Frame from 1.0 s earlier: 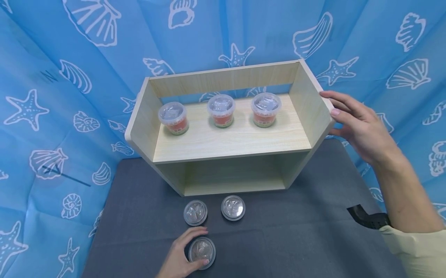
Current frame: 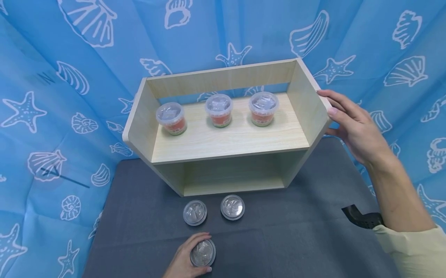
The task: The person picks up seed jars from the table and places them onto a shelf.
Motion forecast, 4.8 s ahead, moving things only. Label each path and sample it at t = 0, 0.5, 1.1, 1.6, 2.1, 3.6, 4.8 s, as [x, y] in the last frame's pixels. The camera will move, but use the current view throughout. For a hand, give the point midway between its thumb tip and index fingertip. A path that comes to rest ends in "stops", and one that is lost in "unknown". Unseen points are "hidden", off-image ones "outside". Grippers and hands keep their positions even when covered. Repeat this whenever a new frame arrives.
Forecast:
clear lidded jar of dark seeds: [203, 253] [205, 243] [207, 228] [199, 202] [198, 186] stops
left hand: [215, 252] [218, 242] [220, 227] [211, 199] [207, 182] [205, 178] [201, 187]

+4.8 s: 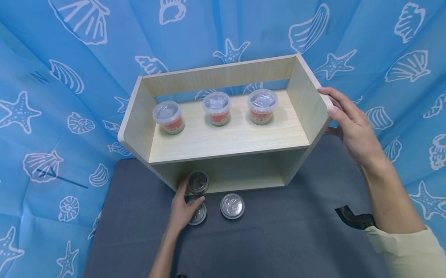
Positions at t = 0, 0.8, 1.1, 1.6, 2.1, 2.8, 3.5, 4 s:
clear lidded jar of dark seeds: [197, 212] [195, 212] [195, 213] [195, 213] [198, 208] [206, 199] [218, 182] [224, 177]
left hand: [200, 186] [201, 209] [202, 211] [202, 210] [204, 207] [213, 197] [226, 179] [231, 173]

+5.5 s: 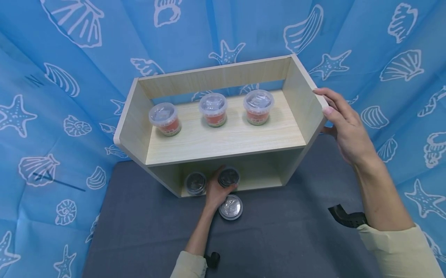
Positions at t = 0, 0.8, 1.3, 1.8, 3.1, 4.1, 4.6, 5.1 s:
clear lidded jar of dark seeds: [231, 207] [231, 207] [231, 207] [230, 207] [245, 201] [259, 185] [262, 178] [264, 176]
left hand: [235, 174] [229, 179] [227, 191] [234, 204] [250, 200] [264, 183] [267, 176] [269, 172]

